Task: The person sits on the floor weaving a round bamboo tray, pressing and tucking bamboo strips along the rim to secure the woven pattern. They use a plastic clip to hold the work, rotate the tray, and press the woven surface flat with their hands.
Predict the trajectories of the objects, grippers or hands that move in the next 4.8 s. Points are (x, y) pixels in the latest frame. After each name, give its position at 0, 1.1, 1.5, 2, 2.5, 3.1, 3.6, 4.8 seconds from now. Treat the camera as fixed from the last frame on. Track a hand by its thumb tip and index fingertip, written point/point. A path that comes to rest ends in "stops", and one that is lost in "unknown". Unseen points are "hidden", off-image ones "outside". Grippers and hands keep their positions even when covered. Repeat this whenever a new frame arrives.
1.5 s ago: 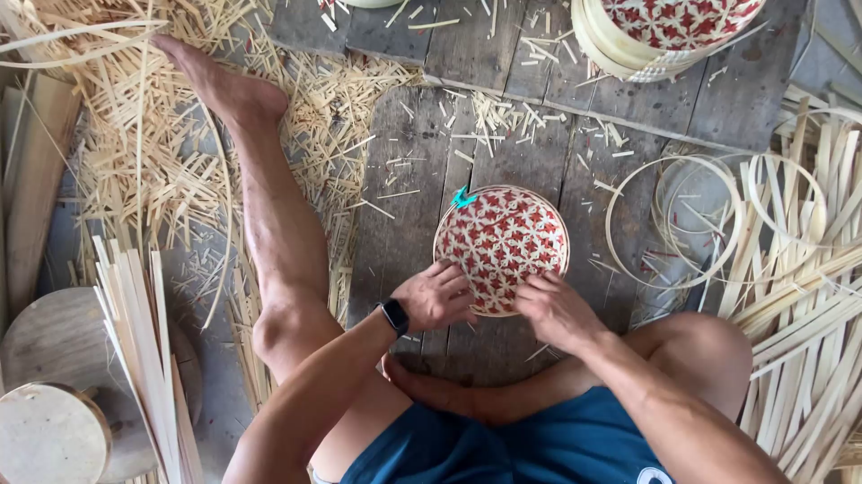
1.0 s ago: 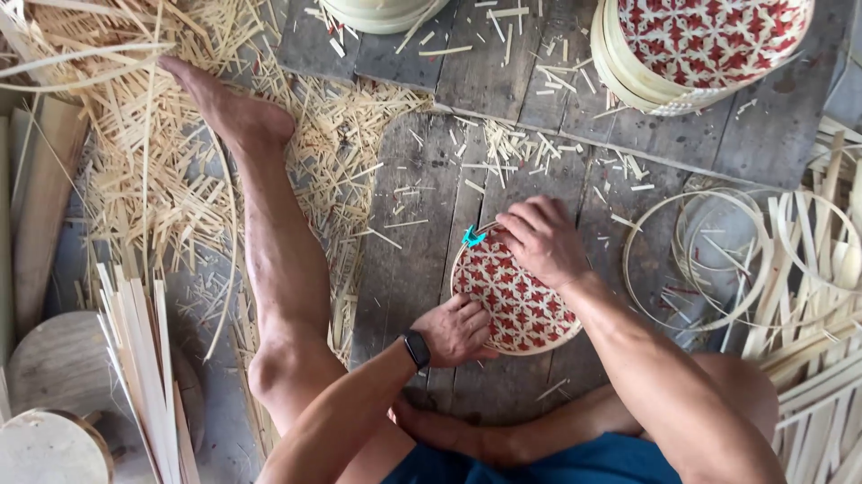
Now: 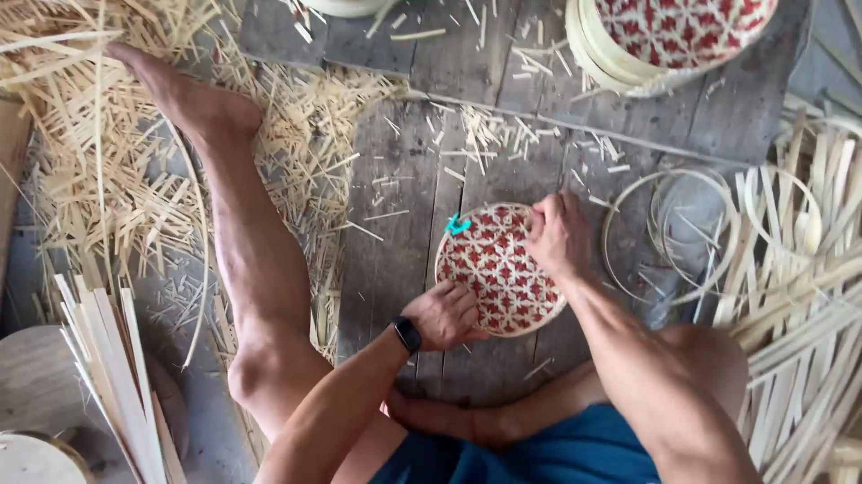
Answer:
teal plastic clip: (457, 226) (443, 241) (443, 233) (437, 231) (436, 245) (438, 252) (440, 247) (441, 242)
right hand: (540, 219)/(543, 218) (555, 280)/(568, 278) (526, 335)/(516, 332) (515, 335)/(515, 323) (502, 312)/(507, 297) (487, 207)/(490, 207) (454, 250)/(436, 226) (496, 339)/(495, 321)

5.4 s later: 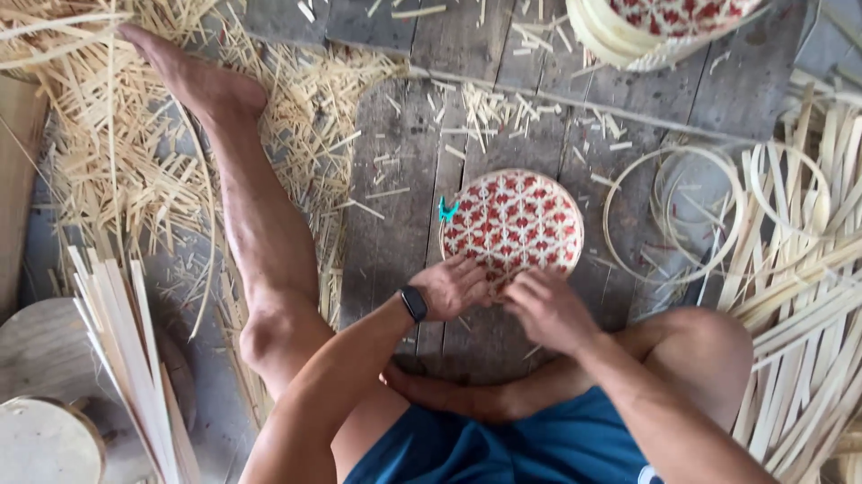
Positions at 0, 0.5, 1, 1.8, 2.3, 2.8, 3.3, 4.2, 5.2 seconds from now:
round red-and-white woven bamboo tray: (510, 235) (514, 224) (513, 226) (507, 224) (503, 223) (501, 228) (499, 228) (500, 231) (501, 218)
teal plastic clip: (447, 210) (445, 201) (444, 203) (430, 239) (431, 243) (438, 211) (438, 211) (440, 212) (432, 203)
left hand: (482, 305)/(476, 290) (490, 291)/(481, 281) (487, 292)/(479, 275) (484, 297)/(475, 285) (485, 294)/(487, 271) (489, 296)/(470, 284) (486, 297)/(467, 283) (486, 295)/(475, 278) (473, 289)/(474, 279)
right hand: (515, 307)/(516, 303) (527, 290)/(523, 286) (526, 295)/(525, 291) (513, 297)/(512, 294) (449, 244)/(423, 225) (475, 175)/(468, 151) (494, 159)/(503, 163) (560, 195)/(576, 200) (516, 286)/(509, 283)

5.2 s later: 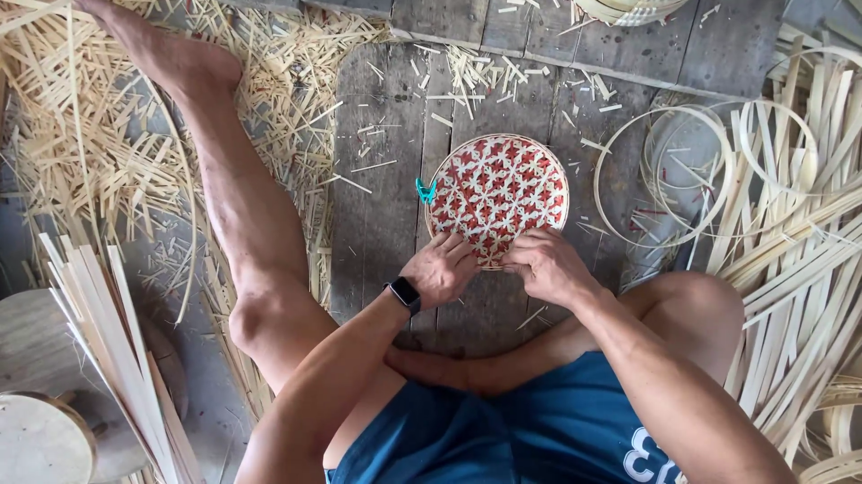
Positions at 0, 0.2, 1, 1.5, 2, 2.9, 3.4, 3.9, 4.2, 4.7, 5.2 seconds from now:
round red-and-white woven bamboo tray: (496, 202) (494, 203) (491, 203) (490, 195) (490, 193) (498, 239) (497, 238) (499, 164) (487, 179) (489, 174) (488, 183)
teal plastic clip: (426, 191) (423, 192) (417, 222) (413, 217) (410, 212) (411, 215) (420, 213) (418, 161) (411, 181) (412, 173) (426, 149)
left hand: (472, 274)/(472, 264) (474, 270)/(470, 263) (470, 273)/(470, 265) (467, 267)/(468, 258) (452, 260)/(465, 251) (477, 281)/(480, 264) (484, 258)/(487, 243) (431, 203)/(423, 199) (429, 205)/(422, 211) (438, 216)/(433, 222) (464, 231)/(456, 235)
right hand: (514, 269)/(507, 266) (512, 264)/(505, 265) (495, 282)/(499, 275) (507, 252)/(496, 250) (492, 257)/(491, 251) (518, 286)/(513, 267) (522, 263)/(527, 246) (496, 250)/(498, 245) (486, 253)/(486, 248) (481, 253)/(483, 246) (537, 220)/(553, 211)

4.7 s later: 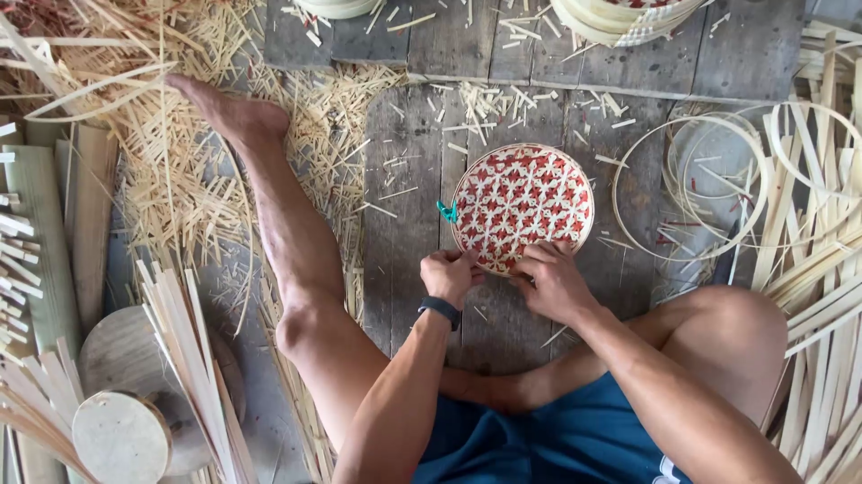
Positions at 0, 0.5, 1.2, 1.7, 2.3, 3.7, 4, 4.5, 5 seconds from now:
round red-and-white woven bamboo tray: (521, 210) (522, 217) (523, 207) (521, 221) (538, 220) (493, 256) (493, 257) (491, 270) (499, 253)
teal plastic clip: (447, 211) (461, 188) (466, 169) (461, 189) (480, 186) hidden hidden hidden (476, 251)
left hand: (474, 250)/(471, 256) (498, 265)/(492, 268) (493, 269)/(485, 251) (514, 285)/(508, 283) (526, 263)/(519, 249) (492, 270)/(506, 260) (486, 275)/(499, 266) (480, 285)/(497, 257) (488, 271)/(505, 261)
right hand: (513, 286)/(515, 280) (575, 253)/(594, 244) (551, 268)/(563, 244) (553, 292)/(544, 282) (552, 262)/(551, 247) (522, 278)/(525, 269) (516, 277)/(517, 272) (536, 257)/(538, 221) (525, 283)/(534, 267)

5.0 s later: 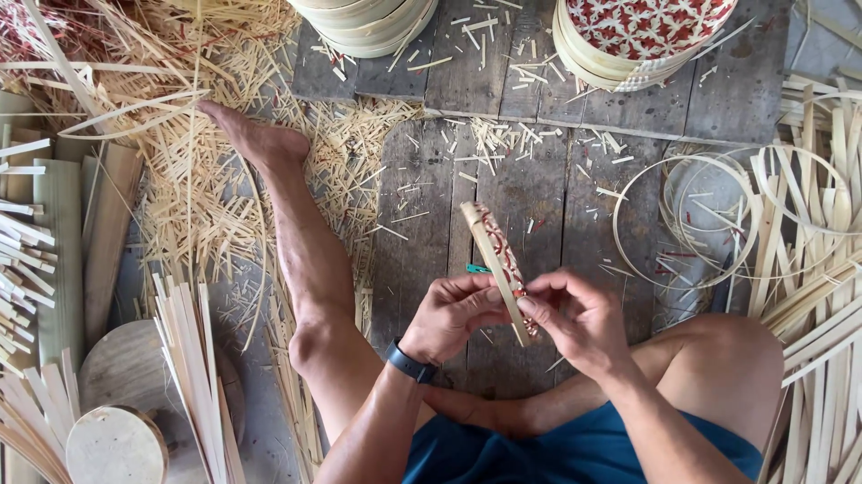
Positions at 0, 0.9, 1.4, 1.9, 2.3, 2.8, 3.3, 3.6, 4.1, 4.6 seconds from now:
round red-and-white woven bamboo tray: (500, 273) (494, 274) (492, 279) (499, 282) (525, 249) (497, 245) (494, 245) (499, 229) (485, 239) (501, 233)
teal plastic clip: (478, 270) (460, 269) (460, 277) (466, 277) (533, 192) (554, 214) (553, 216) (571, 238) (553, 229) hidden
left hand: (489, 289)/(505, 280) (498, 305)/(500, 295) (489, 300)/(505, 288) (491, 303)/(506, 292) (491, 314)/(503, 295) (488, 293)/(487, 274) (523, 309)/(515, 308) (506, 298)/(510, 296) (513, 296)/(510, 294) (511, 304)/(518, 285)
right hand: (525, 302)/(534, 287) (519, 310)/(522, 301) (521, 301)/(521, 291) (520, 306)/(527, 302) (564, 265)/(582, 203) (568, 266)/(569, 255) (557, 260)/(558, 262) (562, 289)/(536, 273) (541, 276)/(538, 283) (565, 280)/(545, 265)

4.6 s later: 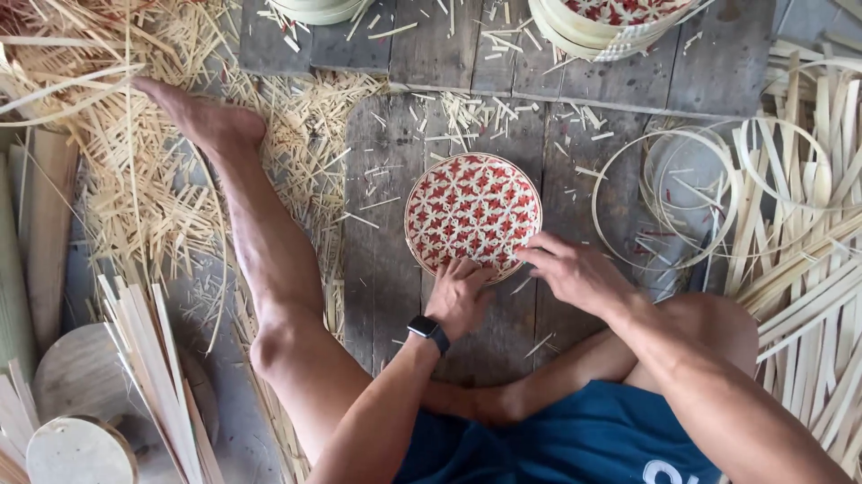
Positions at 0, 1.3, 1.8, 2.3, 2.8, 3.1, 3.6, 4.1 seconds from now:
round red-and-white woven bamboo tray: (473, 218) (493, 214) (510, 214) (491, 218) (491, 231) (496, 224) (498, 232) (521, 236)
left hand: (485, 290)/(492, 271) (493, 287)/(501, 272) (502, 275)/(498, 265) (441, 240)/(411, 221) (450, 261)/(424, 229) (494, 296)/(490, 286) (466, 254)/(438, 232) (456, 248)/(459, 236)
right hand: (539, 266)/(518, 252) (556, 263)/(545, 258) (533, 267)/(548, 259) (555, 240)/(581, 205) (555, 243)/(561, 213) (520, 293)/(525, 281) (548, 261)/(569, 234) (588, 250)/(577, 243)

